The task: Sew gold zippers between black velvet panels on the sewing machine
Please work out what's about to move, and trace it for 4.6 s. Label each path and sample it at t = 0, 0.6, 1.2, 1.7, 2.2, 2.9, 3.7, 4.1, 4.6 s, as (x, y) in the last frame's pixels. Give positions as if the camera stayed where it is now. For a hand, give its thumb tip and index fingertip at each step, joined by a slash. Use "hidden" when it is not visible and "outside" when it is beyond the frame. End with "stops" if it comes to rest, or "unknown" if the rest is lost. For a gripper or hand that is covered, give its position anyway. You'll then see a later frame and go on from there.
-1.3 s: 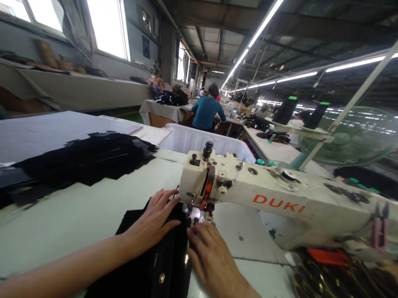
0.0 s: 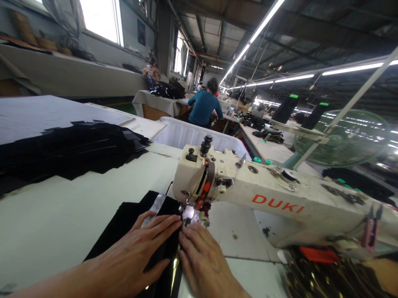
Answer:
black velvet panel with leather trim: (137, 244) (141, 242) (140, 236) (140, 239) (139, 238) (133, 244) (125, 252) (127, 251) (123, 264)
gold zipper with black tape: (175, 265) (177, 259) (179, 255) (181, 252) (180, 255) (175, 276) (178, 278) (176, 284) (174, 291)
left hand: (164, 257)/(184, 225) (162, 252)/(184, 222) (165, 243)/(184, 216) stops
right hand: (183, 251)/(177, 233) (185, 235)/(181, 217) (191, 230)/(183, 216) (192, 232)/(182, 218) (192, 229)/(181, 216) outside outside outside outside

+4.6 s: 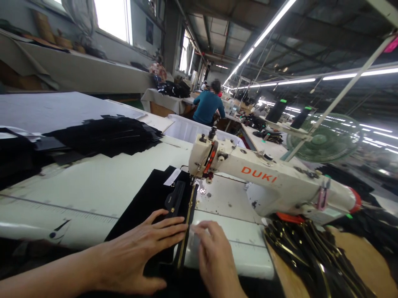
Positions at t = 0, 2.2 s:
black velvet panel with leather trim: (152, 211) (161, 189)
gold zipper with black tape: (188, 222) (188, 206)
left hand: (155, 277)/(189, 236) (177, 241)/(196, 211)
right hand: (202, 243)/(186, 228) (200, 181)/(200, 177)

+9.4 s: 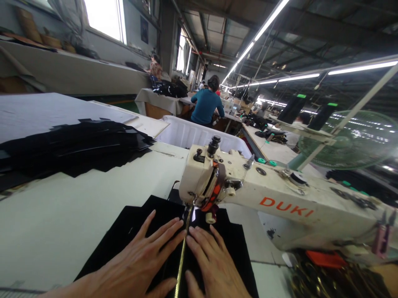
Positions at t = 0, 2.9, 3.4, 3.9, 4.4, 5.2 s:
gold zipper with black tape: (182, 257) (183, 247) stops
plain black velvet panel: (137, 247) hidden hidden (142, 233) stops
right hand: (200, 271)/(185, 239) (187, 259)/(180, 242) (192, 250)/(183, 242) (186, 256)/(182, 241) (195, 248)/(185, 237) (188, 252)/(186, 237)

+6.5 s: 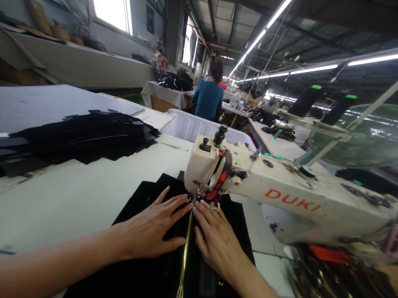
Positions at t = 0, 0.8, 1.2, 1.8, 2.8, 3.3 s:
black velvet panel with leather trim: (223, 244) (225, 251) (225, 251) (225, 250) (226, 255) (225, 254)
left hand: (180, 237)/(196, 205) outside/(174, 280) outside/(176, 293) outside outside outside
right hand: (200, 227)/(191, 207) outside/(172, 281) outside/(172, 290) outside/(191, 284) outside outside

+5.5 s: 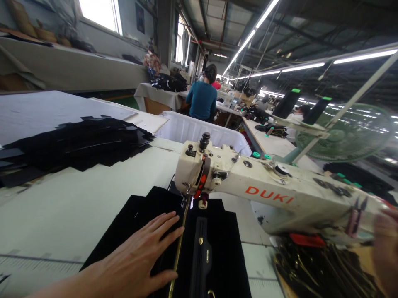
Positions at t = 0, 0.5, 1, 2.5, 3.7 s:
black velvet panel with leather trim: (215, 252) (215, 252) (215, 252) (215, 259) (215, 263)
gold zipper with black tape: (180, 247) (180, 247) (180, 247) (175, 252) (175, 258)
plain black velvet panel: (137, 240) (137, 240) (137, 240) (130, 244) (128, 249)
pink thread snips: (356, 216) (356, 214) (244, 233) (186, 208) (186, 208)
left hand: (170, 269)/(183, 227) (174, 251)/(181, 229) (173, 238)/(182, 227) (178, 208)/(179, 213) (172, 204)/(173, 206)

